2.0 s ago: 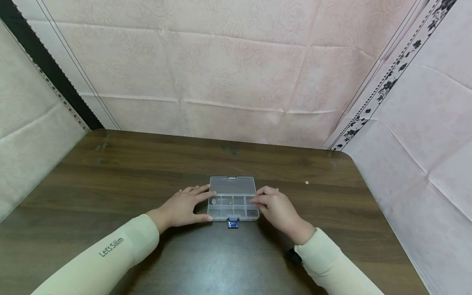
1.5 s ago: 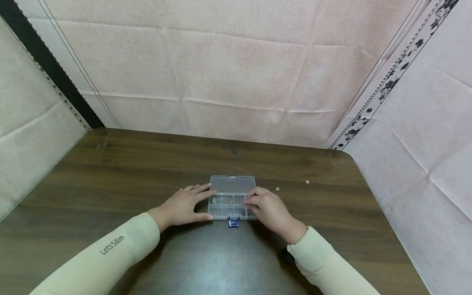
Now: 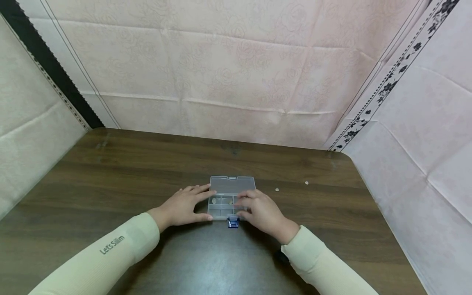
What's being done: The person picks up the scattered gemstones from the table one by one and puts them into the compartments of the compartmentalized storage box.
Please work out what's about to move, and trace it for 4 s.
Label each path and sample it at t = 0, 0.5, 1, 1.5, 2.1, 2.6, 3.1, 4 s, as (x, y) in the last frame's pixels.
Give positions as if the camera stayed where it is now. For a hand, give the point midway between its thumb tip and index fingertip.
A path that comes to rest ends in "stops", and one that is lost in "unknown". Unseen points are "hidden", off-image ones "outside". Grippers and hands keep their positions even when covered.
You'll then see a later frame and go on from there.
right hand: (234, 210) (235, 204) (244, 199) (255, 194) (271, 185) (282, 179) (294, 174) (302, 174)

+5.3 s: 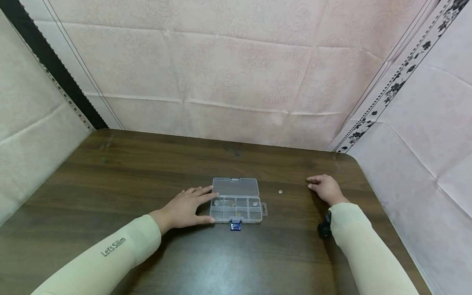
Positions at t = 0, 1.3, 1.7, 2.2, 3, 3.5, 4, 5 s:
small pale pink gemstone: hidden (306, 182) (300, 180) (293, 180) (276, 185) (266, 189) (254, 192) (234, 200)
right hand: (306, 183) (305, 183) (299, 181) (293, 181) (276, 186) (265, 190) (254, 195) (234, 203)

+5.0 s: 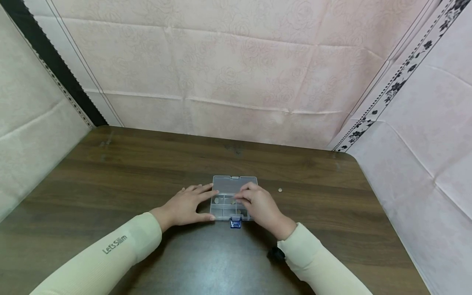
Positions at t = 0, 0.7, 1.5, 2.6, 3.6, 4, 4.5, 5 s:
right hand: (234, 201) (227, 207) (224, 212) (229, 201) (251, 190) (259, 187) (269, 183) (275, 181)

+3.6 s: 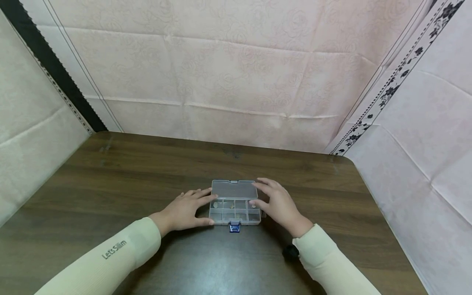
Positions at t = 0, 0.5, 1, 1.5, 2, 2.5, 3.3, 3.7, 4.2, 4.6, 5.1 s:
small pale green gemstone: hidden hidden hidden hidden hidden hidden hidden hidden (275, 190) (272, 187) (265, 187)
right hand: (250, 194) (258, 190) (267, 186) (274, 185) (275, 188) (276, 190) (274, 192) (274, 193) (274, 191) (272, 188) (265, 188)

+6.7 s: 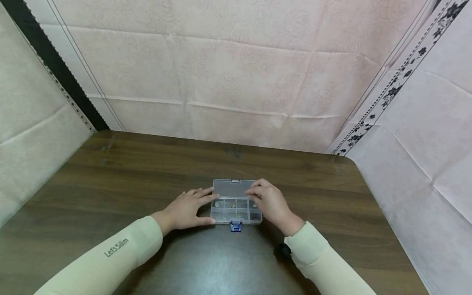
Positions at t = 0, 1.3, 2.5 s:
small pale green gemstone: (246, 194) (226, 204) hidden
right hand: (246, 196) (225, 206) unknown

